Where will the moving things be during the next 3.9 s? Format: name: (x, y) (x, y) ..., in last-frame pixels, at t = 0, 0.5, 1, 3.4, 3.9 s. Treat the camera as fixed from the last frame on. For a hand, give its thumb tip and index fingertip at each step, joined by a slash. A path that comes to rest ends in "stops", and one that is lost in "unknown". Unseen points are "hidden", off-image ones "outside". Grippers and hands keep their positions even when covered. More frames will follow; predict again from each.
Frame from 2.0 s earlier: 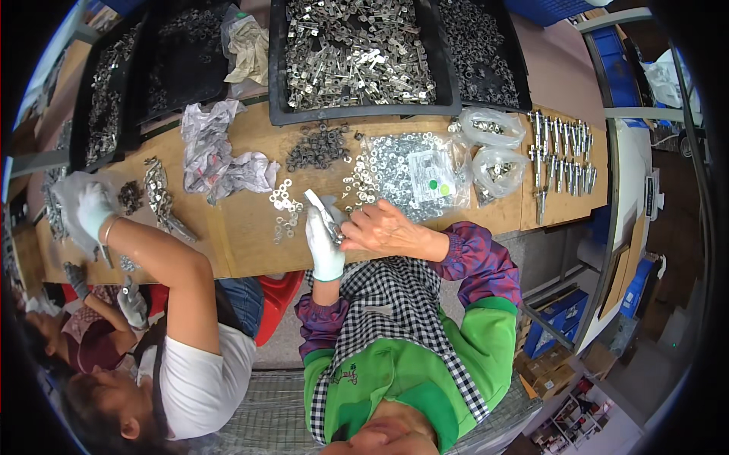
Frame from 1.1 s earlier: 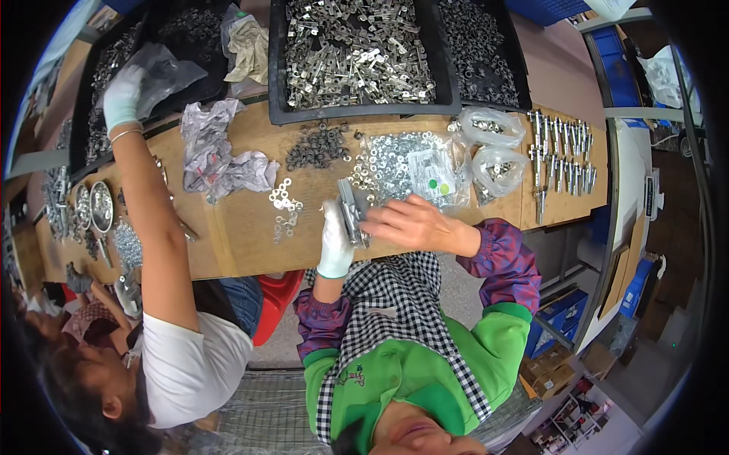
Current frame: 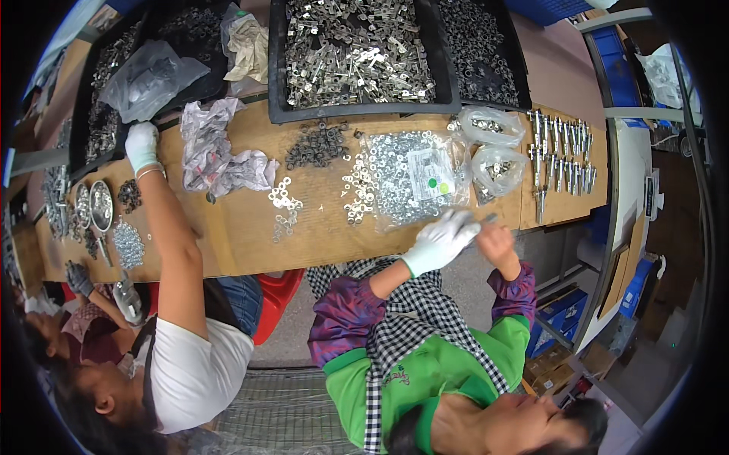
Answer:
metal hinge assembly: (483, 223) (553, 198) stops
crumpled pale purple cloth: (216, 156) (216, 156) (216, 156) (236, 78) (232, 89)
left hand: (466, 233)/(465, 219) (463, 211)/(460, 206) (382, 212)/(376, 203) (248, 115)/(238, 92) (250, 127)/(235, 107)
right hand: (480, 230)/(478, 226) (552, 201)/(557, 200) (551, 204)/(559, 199) (247, 88)/(245, 85) (225, 116)/(223, 106)

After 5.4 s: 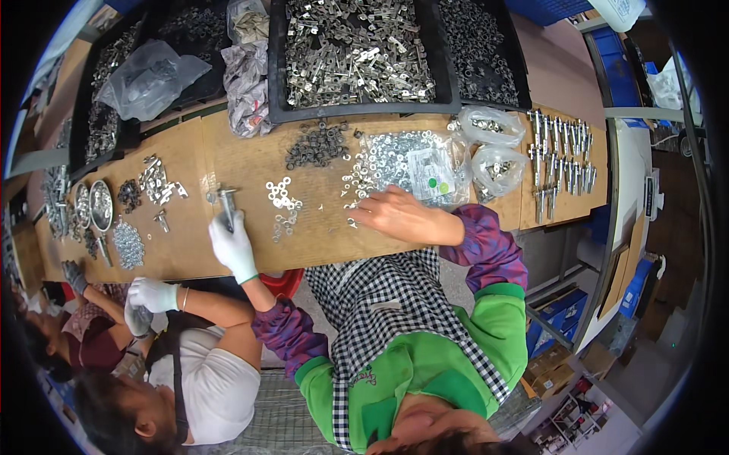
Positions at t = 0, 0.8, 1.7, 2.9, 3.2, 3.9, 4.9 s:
metal hinge assembly: (228, 207) (268, 217) (281, 234) (293, 230) (293, 229) (266, 252) (277, 237)
left hand: (238, 212)/(224, 217) (267, 232)/(250, 227) (257, 227)/(277, 210) (274, 226)/(290, 210) (275, 227)/(295, 214) (243, 247)/(257, 232) (261, 233)/(264, 214)
right hand: (375, 220)/(353, 210) (270, 231)/(271, 209) (314, 174)/(320, 169) (328, 255)/(313, 248) (328, 255)/(313, 249) (311, 207)/(302, 200) (313, 253)/(302, 243)

